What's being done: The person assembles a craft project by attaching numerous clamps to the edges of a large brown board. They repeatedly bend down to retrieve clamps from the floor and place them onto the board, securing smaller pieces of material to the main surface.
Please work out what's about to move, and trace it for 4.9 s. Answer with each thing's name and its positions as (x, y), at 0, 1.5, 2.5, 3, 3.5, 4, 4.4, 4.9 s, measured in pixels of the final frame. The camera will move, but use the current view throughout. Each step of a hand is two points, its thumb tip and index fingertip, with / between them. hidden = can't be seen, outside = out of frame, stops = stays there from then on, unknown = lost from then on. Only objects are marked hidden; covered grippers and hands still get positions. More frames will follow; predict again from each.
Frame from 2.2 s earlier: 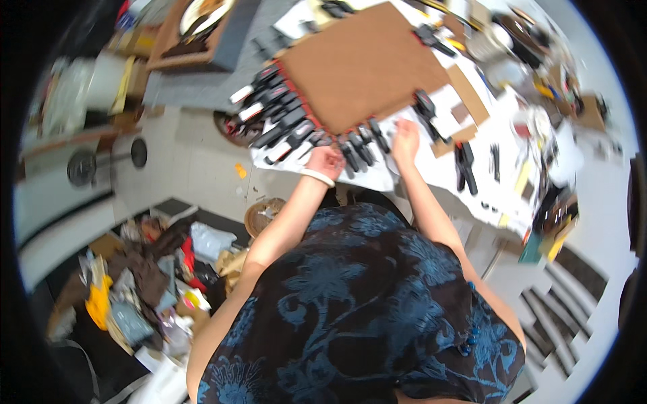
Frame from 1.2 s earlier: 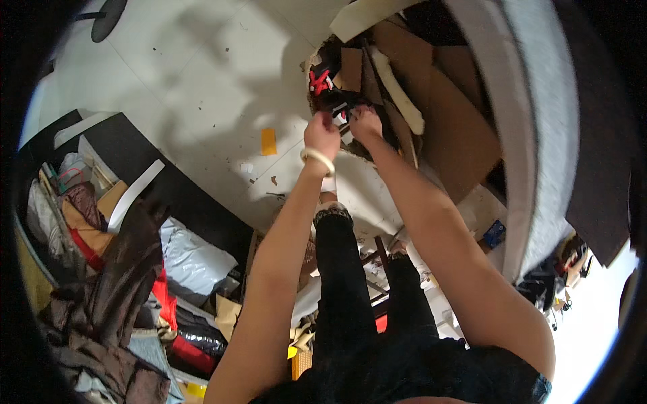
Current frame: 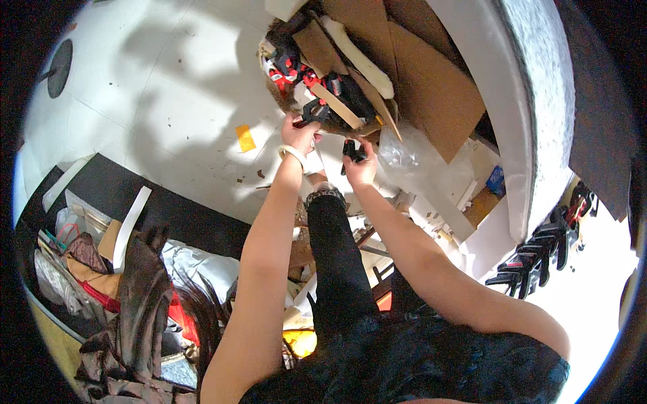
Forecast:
large brown board: (556, 213) (556, 213) (534, 174) (532, 177) (534, 174) (532, 172) (533, 177) (537, 182)
small black spring clamp: hidden (518, 290) (526, 252) (525, 245) (528, 260) stops
small black clamp with white tip: hidden (517, 261) (516, 263) (516, 263) (517, 263) (516, 253) (518, 264) (527, 245)
red spring clamp: hidden (529, 303) (540, 310) (540, 310) (540, 310) (540, 310) (540, 310) hidden
left hand: (317, 125)/(305, 116) (518, 276)/(516, 263) (490, 254)/(490, 251) (490, 259)/(487, 250) (492, 258)/(489, 251) (492, 254)/(488, 247) (494, 256)/(492, 250) (499, 263)/(495, 257)
right hand: (345, 157)/(355, 139) (508, 289)/(521, 286) (529, 254)/(512, 250) (530, 247)/(511, 244) (516, 266)/(516, 265) (510, 258)/(512, 257) (515, 268)/(516, 267) (534, 248)/(515, 248)

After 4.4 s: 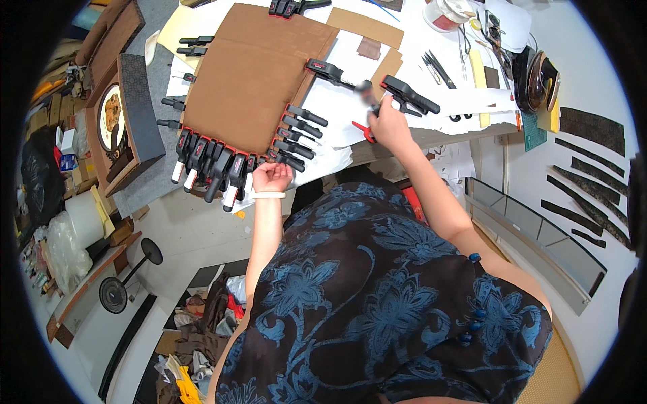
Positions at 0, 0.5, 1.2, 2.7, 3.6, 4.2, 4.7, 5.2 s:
small black clamp with white tip: (372, 104) (311, 101) stops
small black spring clamp: (404, 107) (404, 107) (404, 107) (312, 89) (318, 93) stops
red spring clamp: (363, 130) hidden hidden hidden (361, 108) (334, 88) (321, 84) (323, 79)
right hand: (368, 114)/(381, 107) (313, 92)/(329, 111) (358, 113)/(359, 111) (309, 88)/(326, 95) (366, 124)/(364, 102) (338, 101)/(335, 94) (322, 94)/(319, 90) (335, 96)/(338, 97)

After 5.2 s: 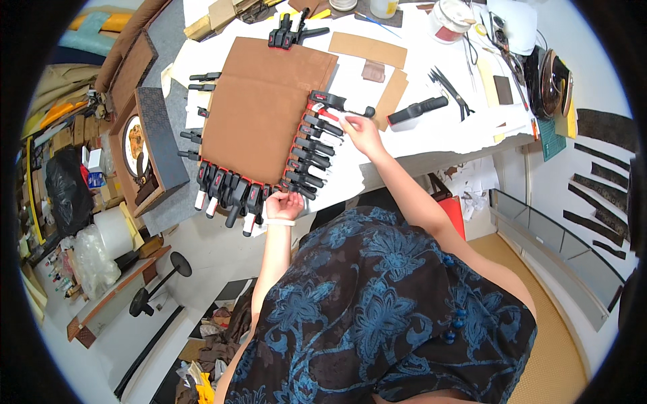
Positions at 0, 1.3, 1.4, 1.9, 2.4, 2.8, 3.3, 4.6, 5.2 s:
large brown board: (263, 107) (269, 100) (270, 97) (285, 108) (287, 111) (284, 116) (297, 117) (292, 121) (272, 126)
red spring clamp: (323, 112) (262, 193) stops
large black spring clamp: (238, 202) (238, 202) (238, 202) (238, 202) (238, 202) (238, 202) (238, 202) (153, 105) (401, 81)
left hand: (284, 194)/(287, 192) (251, 210)/(252, 212) (235, 203)/(235, 205) (211, 188)/(210, 184) (203, 170)/(206, 165) (199, 146)/(201, 146) (177, 134)/(178, 134) (143, 110)/(151, 109) (311, 167)/(319, 160)
right hand: (340, 124)/(344, 123) (325, 58)/(345, 68) (335, 64)/(348, 78) (357, 123)/(355, 130) (348, 138)/(349, 141) (329, 151)/(331, 155) (344, 152)/(344, 157) (331, 163)/(339, 169) (383, 100)/(411, 70)

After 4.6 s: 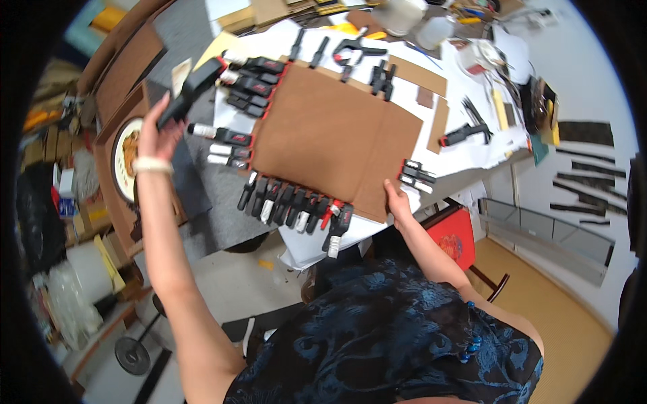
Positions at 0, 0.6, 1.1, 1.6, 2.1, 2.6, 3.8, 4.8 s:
large black spring clamp: (192, 91) (465, 109) (457, 108) (451, 107) stops
black spring clamp with red pads: (356, 50) (356, 50) (358, 46) (406, 75) (423, 112) (431, 114) stops
large black clamp with white handle: (222, 134) (222, 134) (222, 134) (212, 147) (213, 119) (224, 232) hidden hidden
left hand: (169, 99)/(177, 101) (405, 182)/(405, 176) (320, 190)/(320, 184) (180, 128)/(175, 148) (172, 112)/(175, 119) (219, 247)/(205, 254) (301, 289)/(300, 288) (298, 288)/(296, 287)
right hand: (388, 182)/(386, 188) (450, 123)/(468, 99) (376, 58)/(368, 41) (418, 86)/(424, 73) (406, 118)/(412, 100) (327, 197)/(324, 181) (260, 226)/(260, 222) (258, 247)/(262, 238)

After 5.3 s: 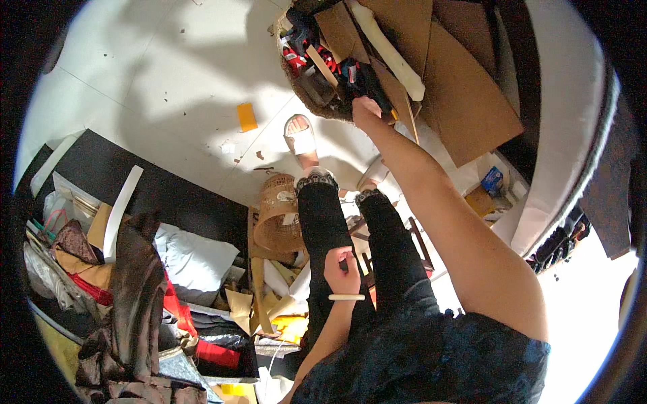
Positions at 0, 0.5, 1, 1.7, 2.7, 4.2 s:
small black spring clamp: hidden (362, 284) (605, 302) (585, 211) (588, 216) hidden
left hand: (349, 252)/(349, 249) (366, 247)/(357, 214) (589, 263)/(596, 258) (574, 174)/(575, 166) (579, 178)/(574, 169) (412, 258)/(413, 257)
right hand: (357, 110)/(357, 109) (364, 277)/(365, 266) (511, 308)/(510, 302) (507, 292)/(508, 287) (506, 289)/(507, 284) (454, 278)/(448, 271)

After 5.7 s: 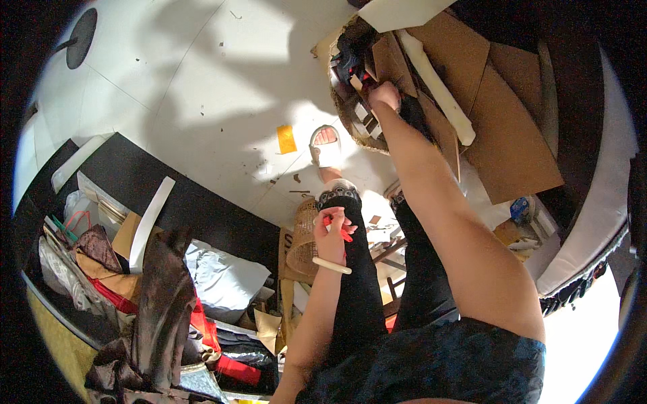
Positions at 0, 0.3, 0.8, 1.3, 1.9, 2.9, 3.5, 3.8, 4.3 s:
red spring clamp with white tape: (337, 225) (344, 229) (423, 251) (556, 352) (550, 328) (571, 314) (618, 229) (596, 216) (589, 217)
red spring clamp with white tape: hidden hidden hidden (548, 362) (547, 339) (553, 338) (560, 316) (560, 311) (564, 307)
red spring clamps: hidden (380, 93) (443, 171) (555, 322) (551, 294) stops
left hand: (340, 210)/(341, 211) (346, 212)/(347, 210) (435, 257)/(425, 202) (542, 362)/(567, 347) (546, 336)/(545, 332) (576, 318)/(572, 301) (617, 232)/(620, 226) (604, 212)/(606, 205) (596, 214)/(597, 207)
right hand: (366, 86)/(383, 90) (373, 92)/(390, 99) (457, 223)/(464, 208) (554, 358)/(563, 347) (557, 306)/(557, 305) (551, 362)/(553, 334) (553, 330)/(552, 320) (555, 323)/(554, 313) (559, 320)/(558, 311)

